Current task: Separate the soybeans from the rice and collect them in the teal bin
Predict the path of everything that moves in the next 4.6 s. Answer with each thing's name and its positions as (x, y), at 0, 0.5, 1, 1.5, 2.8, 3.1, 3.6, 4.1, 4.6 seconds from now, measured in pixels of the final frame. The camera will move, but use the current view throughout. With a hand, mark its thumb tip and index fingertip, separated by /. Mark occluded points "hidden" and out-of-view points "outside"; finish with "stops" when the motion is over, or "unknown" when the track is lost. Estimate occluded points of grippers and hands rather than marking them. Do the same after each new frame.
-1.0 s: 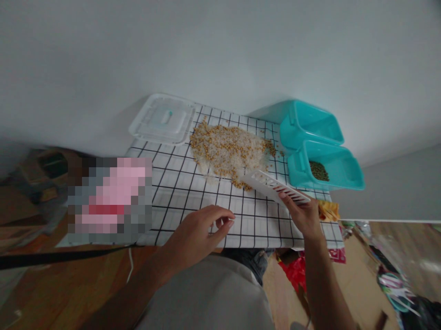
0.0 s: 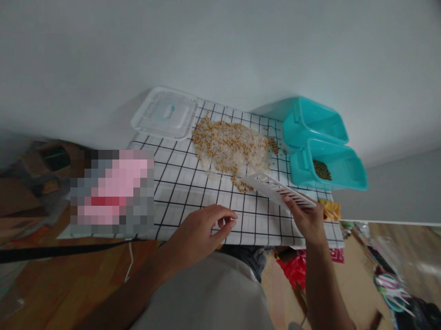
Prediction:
white slotted plastic scraper: (278, 190) (277, 191) (277, 191) (276, 193) (231, 150) (228, 149) (228, 149) (234, 154) (235, 160)
left hand: (232, 223)/(237, 221) (234, 224)/(238, 222) (233, 225)/(238, 222) (231, 213)/(235, 207) (205, 160)/(204, 153) (202, 158)/(202, 150) (202, 159)/(202, 151) (206, 162)/(206, 156) (207, 167)/(208, 162)
right hand: (284, 198)/(282, 192) (284, 198)/(282, 192) (283, 199)/(282, 192) (282, 202)/(280, 195) (259, 155)/(254, 152) (256, 155)/(251, 153) (256, 156)/(251, 154) (260, 162)/(255, 159) (262, 167)/(256, 163)

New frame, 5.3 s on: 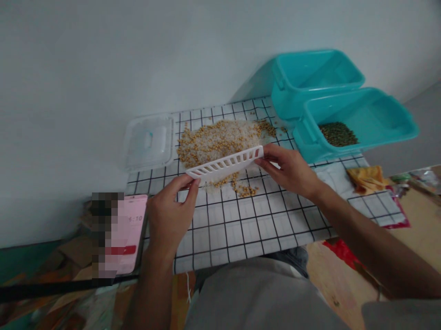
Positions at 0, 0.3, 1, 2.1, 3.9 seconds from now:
white slotted plastic scraper: (225, 165) (225, 168) (226, 171) (228, 181) (409, 127)
teal bin containing soybeans: (351, 125) (351, 125) (351, 125) (351, 125) (337, 127)
small cluster of soybeans: (236, 185) (236, 185) (236, 185) (236, 192) (234, 197)
left hand: (197, 183)/(197, 177) (197, 186)/(197, 179) (197, 186)/(196, 180) (195, 195)/(195, 190) (326, 108)/(301, 115)
right hand: (258, 161)/(252, 160) (258, 166)/(253, 165) (259, 169)/(254, 168) (262, 183)/(256, 179) outside/(437, 100)

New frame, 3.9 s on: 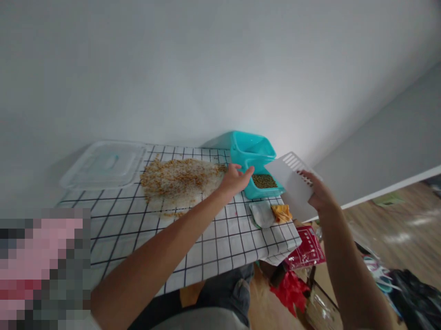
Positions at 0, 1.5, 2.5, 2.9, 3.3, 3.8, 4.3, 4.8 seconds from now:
white slotted plastic scraper: (294, 184) (211, 275) outside outside (271, 249) (242, 212) (243, 211) (240, 213)
teal bin containing soybeans: (262, 179) (147, 297) outside outside outside outside outside (196, 328)
left hand: (253, 168)/(243, 169) (96, 262)/(118, 223) outside outside (158, 307)/(179, 305) (163, 306)/(180, 300) (162, 296)/(178, 293) (163, 293)/(177, 289)
right hand: (303, 174)/(300, 173) (232, 257)/(224, 245) outside/(258, 312) outside/(264, 312) (280, 251)/(276, 231) (246, 210)/(246, 205) (246, 209)/(246, 205) (243, 211)/(243, 207)

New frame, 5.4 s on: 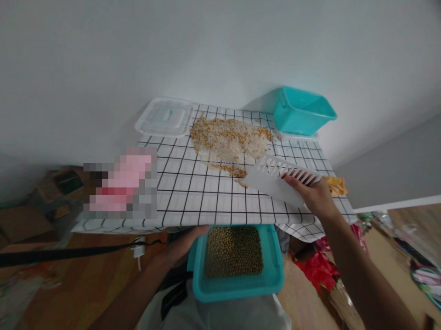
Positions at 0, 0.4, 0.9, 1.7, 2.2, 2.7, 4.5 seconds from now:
white slotted plastic scraper: (279, 181) (278, 185) (270, 219) (264, 171) (263, 208) (280, 168) (263, 202)
small cluster of soybeans: (234, 171) (233, 172) (232, 171) (224, 169) (229, 170) stops
right hand: (286, 178)/(284, 175) (284, 184)/(282, 180) (275, 222)/(272, 221) (270, 170)/(267, 168) (270, 212)/(266, 208) (285, 168)/(282, 166) (268, 207)/(265, 201)

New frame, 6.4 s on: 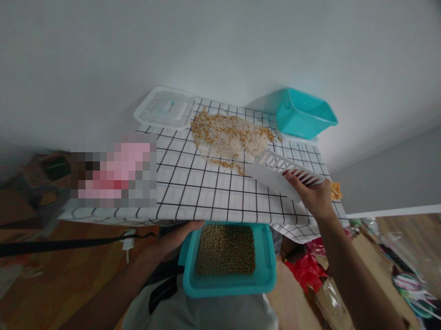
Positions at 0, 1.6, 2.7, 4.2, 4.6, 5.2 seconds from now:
white slotted plastic scraper: (283, 176) (283, 176) (280, 180) (252, 207) (262, 213) (273, 179)
right hand: (287, 176)/(286, 173) (288, 180)/(286, 177) (283, 183)/(283, 179) (255, 212)/(250, 204) (267, 215)/(263, 208) (276, 182)/(275, 179)

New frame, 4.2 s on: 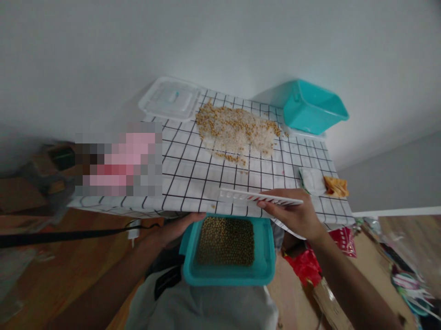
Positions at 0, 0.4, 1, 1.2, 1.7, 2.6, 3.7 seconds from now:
white slotted plastic scraper: (258, 202) (267, 207) (279, 174) (276, 184) (273, 237) (279, 162) (274, 218)
right hand: (260, 206)/(255, 198) (273, 209)/(268, 202) (282, 177)/(281, 174) (282, 188)/(279, 184) (279, 246)/(270, 232) (283, 164)/(282, 162) (278, 225)/(272, 219)

